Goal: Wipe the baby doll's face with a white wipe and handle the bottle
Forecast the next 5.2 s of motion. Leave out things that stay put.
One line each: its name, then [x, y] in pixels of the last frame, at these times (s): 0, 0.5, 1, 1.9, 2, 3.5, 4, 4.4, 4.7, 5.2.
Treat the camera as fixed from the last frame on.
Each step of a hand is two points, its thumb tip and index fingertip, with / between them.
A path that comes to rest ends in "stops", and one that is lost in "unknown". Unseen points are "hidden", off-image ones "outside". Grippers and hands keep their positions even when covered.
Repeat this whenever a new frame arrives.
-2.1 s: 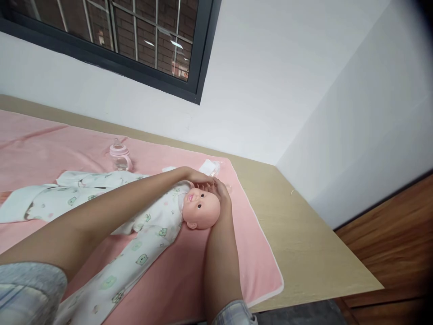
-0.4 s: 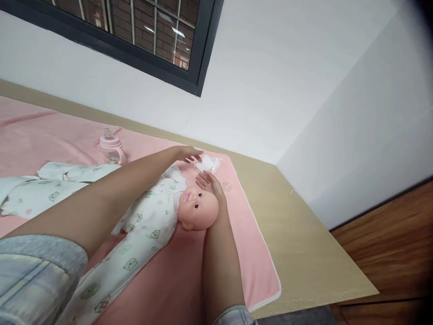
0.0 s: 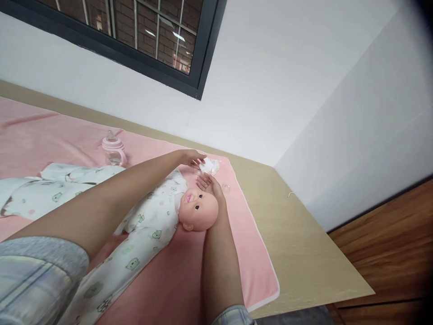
white wipe: [206, 165] [205, 167] [191, 165] [171, 189] [173, 191] [174, 187] [177, 188] [178, 188] [177, 193] [178, 198]
left hand: [211, 161]/[204, 164] [209, 165]/[206, 160] [190, 165]/[191, 154] [182, 195]/[186, 193] [183, 198]/[188, 197] [180, 192]/[185, 196] [182, 191]/[189, 194] [185, 189]/[190, 193] [184, 186]/[190, 192] [183, 192]/[192, 200]

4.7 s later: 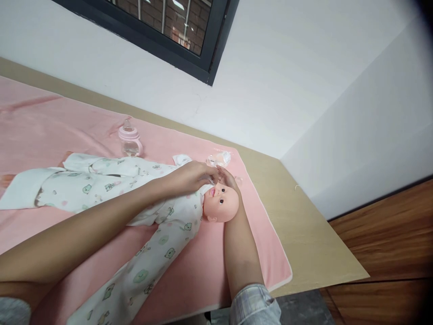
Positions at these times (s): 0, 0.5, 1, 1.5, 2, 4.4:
white wipe: [206, 187] [207, 192] [207, 189] [203, 187] [202, 184] [203, 172]
left hand: [210, 180]/[216, 186] [209, 186]/[218, 193] [209, 180]/[218, 185] [207, 192]/[215, 195] [208, 191]/[213, 194] [197, 164]/[213, 162]

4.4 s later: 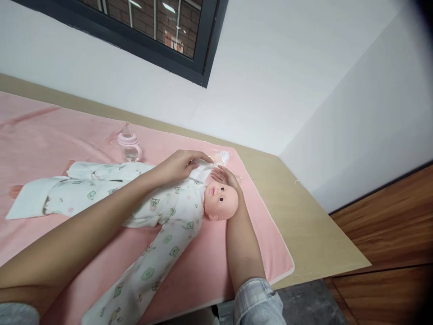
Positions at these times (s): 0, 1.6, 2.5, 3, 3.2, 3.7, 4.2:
white wipe: [202, 172] [219, 156] [219, 156] [219, 156] [219, 156] [219, 156] hidden
pink baby bottle: [129, 145] [129, 145] [128, 145] [128, 144] [127, 144] [161, 135] [192, 158]
clear bottle cap: [239, 179] hidden [237, 175] [238, 178] [238, 179] [240, 152] [213, 152]
left hand: [195, 165]/[211, 163] [125, 117]/[125, 109] unknown
right hand: [222, 167]/[219, 168] [222, 160]/[223, 152] [233, 175]/[240, 167] [234, 179]/[244, 173] [234, 179]/[244, 173] [232, 154]/[244, 144] [200, 163]/[215, 136]

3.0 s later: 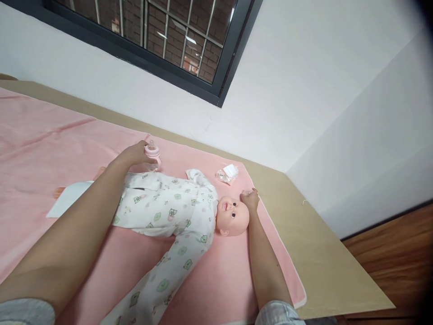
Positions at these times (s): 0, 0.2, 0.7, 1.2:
pink baby bottle: [152, 155] [152, 155] [187, 151] [214, 174]
clear bottle cap: [247, 193] [246, 194] [253, 169] [233, 170]
left hand: [158, 161]/[149, 149] [159, 159]/[151, 146] [190, 159]/[192, 144] [221, 184]/[224, 162]
right hand: [243, 194]/[253, 188] [243, 193]/[253, 188] [246, 171]/[256, 162] [222, 179]/[235, 155]

